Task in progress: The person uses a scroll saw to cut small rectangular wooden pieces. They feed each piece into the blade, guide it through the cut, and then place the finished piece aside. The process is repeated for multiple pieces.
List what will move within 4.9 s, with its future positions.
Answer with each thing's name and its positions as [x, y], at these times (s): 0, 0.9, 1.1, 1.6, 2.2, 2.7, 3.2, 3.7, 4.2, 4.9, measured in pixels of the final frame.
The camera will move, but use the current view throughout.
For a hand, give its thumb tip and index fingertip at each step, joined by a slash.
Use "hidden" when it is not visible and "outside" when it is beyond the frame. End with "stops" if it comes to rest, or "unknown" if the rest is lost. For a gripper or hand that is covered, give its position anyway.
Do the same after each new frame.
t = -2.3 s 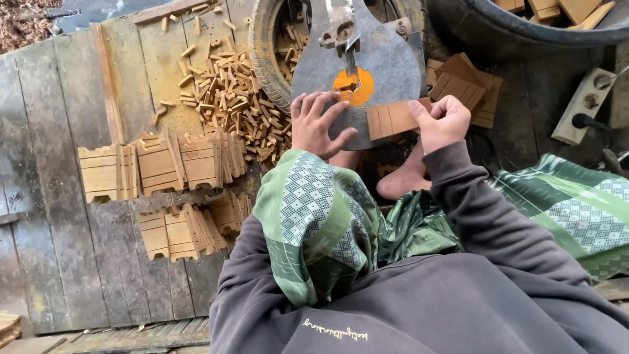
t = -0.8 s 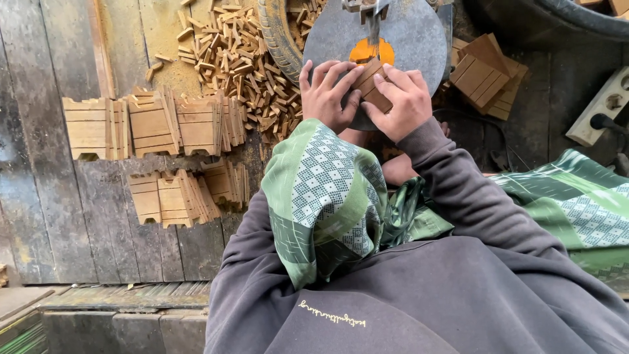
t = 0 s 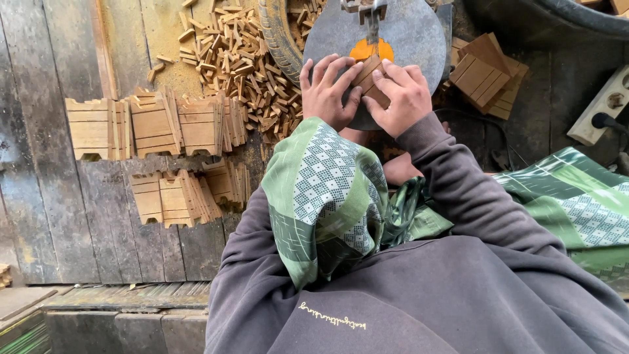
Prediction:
grooved brown wooden piece: [374, 82] [383, 70] [383, 66] [383, 64] [381, 61] [380, 59] [381, 58] [380, 55] [379, 52] [382, 42]
left hand: [360, 88]/[361, 64] [367, 87]/[365, 70] [372, 89]/[370, 50] [371, 84]/[369, 47] [370, 81]/[367, 43] [370, 79]/[366, 42] [371, 78]/[366, 42] [370, 76]/[365, 37] [369, 73]/[365, 36] [371, 68]/[361, 33]
right hand: [365, 98]/[375, 74] [389, 89]/[381, 69] [393, 85]/[381, 66] [379, 82]/[381, 61] [378, 79]/[379, 58] [379, 76]/[379, 56] [380, 74]/[379, 53] [380, 71]/[379, 49] [381, 68]/[379, 47] [382, 55]/[378, 43]

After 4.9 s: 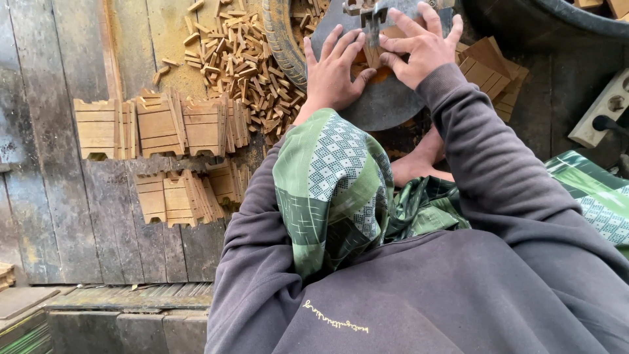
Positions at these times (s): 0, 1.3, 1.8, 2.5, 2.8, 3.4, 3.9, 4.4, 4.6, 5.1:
grooved brown wooden piece: [383, 44] [365, 34] [416, 15] [384, 87] [382, 87] [383, 86] [379, 84] stops
left hand: [373, 70]/[363, 35] [363, 56]/[345, 50] [293, 56]/[289, 46] [365, 96]/[366, 78] [369, 91]/[367, 79] [369, 92]/[365, 79] [368, 90]/[361, 78] [367, 89]/[361, 74] [367, 88]/[361, 73] [362, 76]/[360, 74]
right hand: [384, 57]/[379, 45] [378, 31]/[376, 34] [421, 27]/[417, 16] [375, 110]/[387, 83] [374, 107]/[385, 85] [373, 105]/[384, 85] [369, 101]/[381, 82] stops

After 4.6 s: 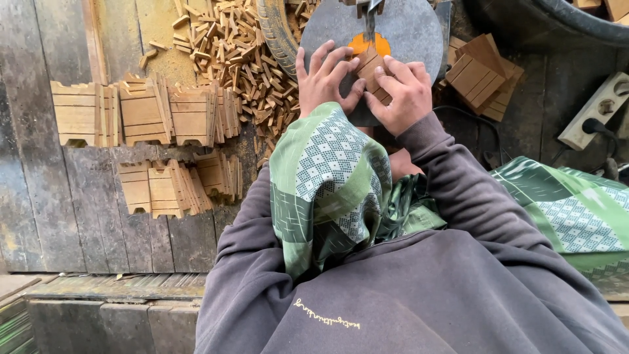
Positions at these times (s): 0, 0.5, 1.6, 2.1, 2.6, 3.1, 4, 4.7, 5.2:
grooved brown wooden piece: [375, 75] [377, 73] [381, 53] [380, 51] [378, 47] [377, 36] [363, 31] outside [231, 132]
left hand: [364, 81]/[359, 65] [360, 68]/[357, 66] [371, 70]/[359, 48] [370, 67]/[357, 48] [370, 65]/[357, 46] [357, 61]/[345, 61] [359, 55]/[351, 27] [301, 136]/[293, 129] [261, 168]/[204, 171]
right hand: [365, 92]/[377, 73] [369, 93]/[379, 71] [382, 66]/[382, 48] [383, 62]/[382, 47] [379, 56]/[382, 47] [378, 41]/[377, 32] [377, 32]/[381, 26] outside [238, 132]/[248, 123]

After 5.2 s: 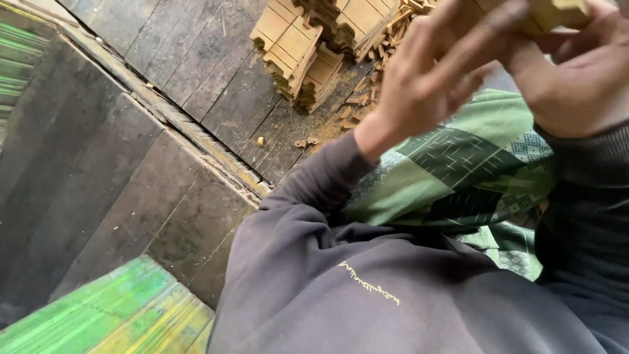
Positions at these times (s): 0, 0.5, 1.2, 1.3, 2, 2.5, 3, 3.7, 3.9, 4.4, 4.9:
grooved brown wooden piece: [545, 12] [331, 68] [318, 51] [320, 55] [333, 81] [327, 67] stops
grooved brown wooden piece: [569, 178] [569, 178] [569, 178] [569, 178] [566, 179] [594, 176] [522, 119] [519, 112] [521, 112] [523, 108] [526, 106]
left hand: [483, 71]/[488, 23] [339, 87]/[325, 77] [335, 68]/[331, 53] [331, 61]/[333, 49] [339, 73]/[332, 62] [408, 96]/[402, 77] [515, 99]/[544, 81] [514, 95]/[532, 85] [514, 94]/[532, 85] [524, 90]/[543, 79] [525, 90]/[545, 77]
right hand: [505, 26]/[522, 26] [595, 107]/[605, 95] outside outside [569, 195]/[598, 185] [584, 182]/[626, 177] [516, 126]/[554, 108] [516, 111]/[550, 100] stops

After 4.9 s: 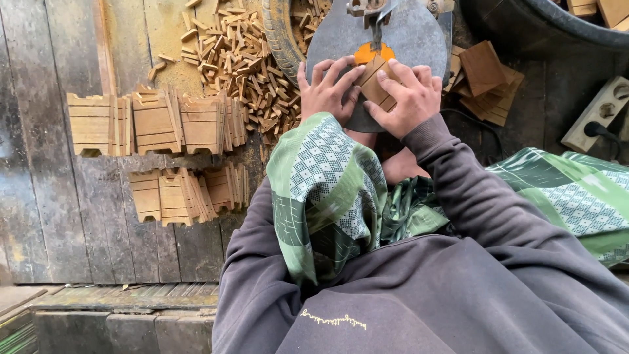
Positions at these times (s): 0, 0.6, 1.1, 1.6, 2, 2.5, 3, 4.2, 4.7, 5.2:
grooved brown wooden piece: [381, 84] [387, 79] [391, 70] [391, 64] [390, 64] [389, 60] [388, 56] [380, 42] [375, 38] [415, 20]
left hand: [360, 87]/[363, 68] [360, 87]/[365, 71] [369, 90]/[371, 48] [375, 87]/[371, 48] [373, 85]/[370, 46] [371, 81]/[368, 42] [371, 79]/[369, 39] [364, 66]/[351, 58] [362, 61]/[349, 47] [292, 61]/[295, 40]
right hand: [366, 106]/[380, 80] [375, 106]/[383, 75] [390, 93]/[384, 70] [383, 85]/[383, 60] [380, 83]/[382, 58] [379, 83]/[381, 55] [378, 79]/[382, 54] [381, 54]/[382, 38] [380, 44]/[385, 35] [413, 35]/[419, 32]

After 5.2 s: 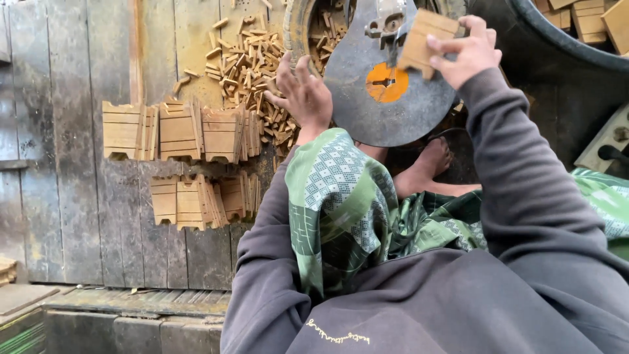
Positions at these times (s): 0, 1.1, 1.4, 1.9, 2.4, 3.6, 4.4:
grooved brown wooden piece: [429, 43] [389, 108] [388, 106] [385, 107] [386, 103] [404, 95] [403, 90]
left hand: [310, 77]/[314, 59] [375, 114]/[380, 91] [373, 113]/[378, 89] [369, 107]/[376, 88] [370, 105]/[375, 86] [386, 117]/[384, 79] [388, 110]/[386, 70]
right hand: [426, 56]/[432, 54] [380, 133]/[396, 102] [375, 131]/[393, 102] [369, 129]/[389, 104] [370, 124]/[389, 102] [406, 117]/[402, 95] [392, 109]/[400, 87]

